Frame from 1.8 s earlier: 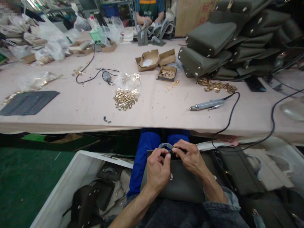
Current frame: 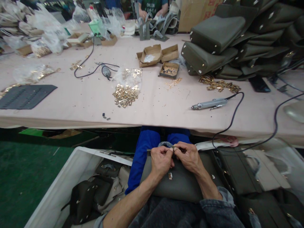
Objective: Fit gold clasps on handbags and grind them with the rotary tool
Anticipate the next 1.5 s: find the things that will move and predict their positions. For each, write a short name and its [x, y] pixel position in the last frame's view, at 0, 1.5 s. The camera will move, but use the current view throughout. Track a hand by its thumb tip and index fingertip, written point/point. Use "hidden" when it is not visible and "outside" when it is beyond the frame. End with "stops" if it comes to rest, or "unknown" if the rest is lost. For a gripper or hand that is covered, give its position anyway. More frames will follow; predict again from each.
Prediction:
left hand: [173, 148]/[175, 155] [173, 146]/[172, 146]
right hand: [175, 148]/[173, 153] [172, 141]/[171, 142]

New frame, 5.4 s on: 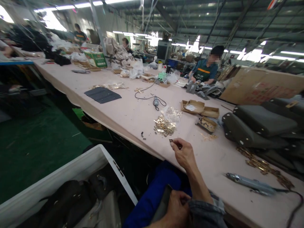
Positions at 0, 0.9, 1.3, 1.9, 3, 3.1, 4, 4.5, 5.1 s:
olive green handbag: [164, 206] outside outside outside outside outside outside outside outside
gold clasp plate: [171, 141] [199, 202] [198, 203] [201, 204] [203, 209] [203, 211] [203, 209] [202, 207] [201, 200]
left hand: [195, 198]/[190, 195] [199, 204]/[204, 209] [199, 205]/[205, 210] [201, 206]/[206, 209] [206, 218]/[207, 216] [205, 218]/[208, 213] [204, 215]/[208, 215] [206, 214]/[207, 216] [204, 203]/[201, 212]
right hand: [171, 143]/[170, 143] [202, 198]/[200, 196] [202, 198]/[200, 197] [204, 201]/[200, 194] [209, 214]/[202, 207] [209, 214]/[202, 207] [210, 214]/[202, 207] [207, 208]/[202, 208] [240, 181]/[240, 183]

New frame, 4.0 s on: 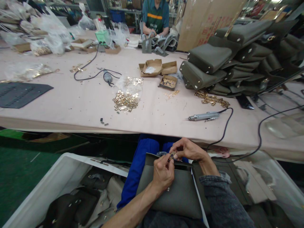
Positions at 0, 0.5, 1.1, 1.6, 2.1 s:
olive green handbag: [174, 190] [175, 188] [177, 166] [176, 168] [172, 168]
left hand: [173, 160]/[176, 158] [174, 158]/[176, 158] [171, 152]/[172, 158] [170, 152]/[172, 158] [167, 153]/[171, 161]
right hand: [175, 158]/[170, 155] [172, 155]/[170, 156] [196, 121]/[197, 122] [200, 111]/[216, 115] [201, 107]/[207, 108]

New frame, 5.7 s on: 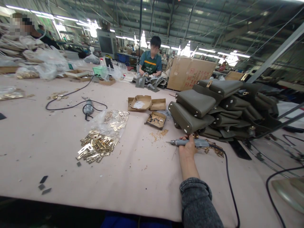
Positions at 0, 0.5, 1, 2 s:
gray corded rotary tool: [191, 143] [191, 144] [232, 189] hidden
right hand: [191, 133]/[192, 138] [191, 133]/[191, 138] [230, 170]/[230, 175] outside

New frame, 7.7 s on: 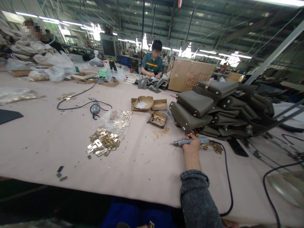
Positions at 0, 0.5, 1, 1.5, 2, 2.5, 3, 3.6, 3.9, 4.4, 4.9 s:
gray corded rotary tool: [192, 141] [192, 141] [198, 156] outside outside outside outside outside outside outside outside
right hand: [191, 132]/[192, 136] [190, 133]/[192, 136] [197, 145]/[201, 148] outside outside outside outside outside outside outside outside

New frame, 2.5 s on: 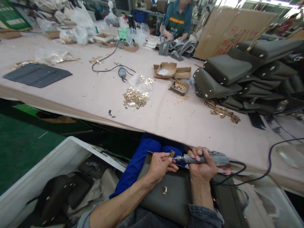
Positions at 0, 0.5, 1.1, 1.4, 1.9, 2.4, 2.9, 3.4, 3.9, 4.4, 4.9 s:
right hand: [204, 152]/[205, 154] [214, 156]/[214, 154] [211, 156]/[211, 154] [210, 155]/[211, 154] [210, 155]/[210, 154] [207, 154]/[206, 153] stops

